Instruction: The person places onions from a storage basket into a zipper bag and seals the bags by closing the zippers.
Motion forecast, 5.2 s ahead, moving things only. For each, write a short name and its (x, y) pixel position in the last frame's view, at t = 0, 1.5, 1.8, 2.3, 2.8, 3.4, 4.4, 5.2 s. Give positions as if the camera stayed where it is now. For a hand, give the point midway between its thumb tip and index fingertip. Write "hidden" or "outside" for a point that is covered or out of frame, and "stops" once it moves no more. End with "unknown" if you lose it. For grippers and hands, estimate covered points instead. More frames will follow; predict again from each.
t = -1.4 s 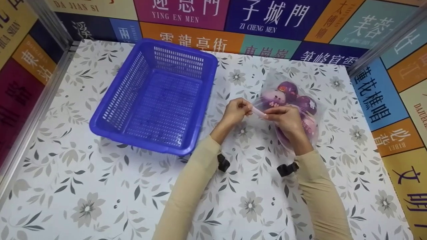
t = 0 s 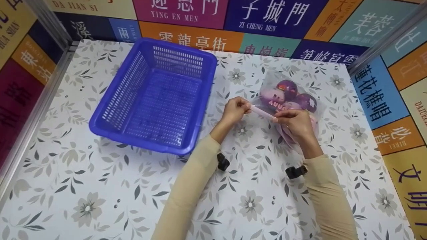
clear zipper bag of onions: (289, 108) (287, 111) (285, 109) (283, 108) (284, 108) (281, 105) stops
left hand: (253, 103) (250, 103) (248, 101) (245, 103) stops
right hand: (278, 114) (281, 125) (285, 121) (282, 122) (279, 126) (276, 120) (269, 115) (272, 116)

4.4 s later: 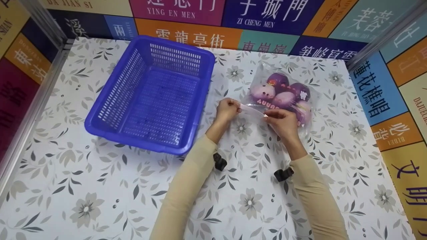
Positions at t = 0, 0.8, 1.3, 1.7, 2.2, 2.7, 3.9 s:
right hand: (268, 113) (271, 113) (281, 116) (289, 120) (296, 124) (302, 126) (310, 130)

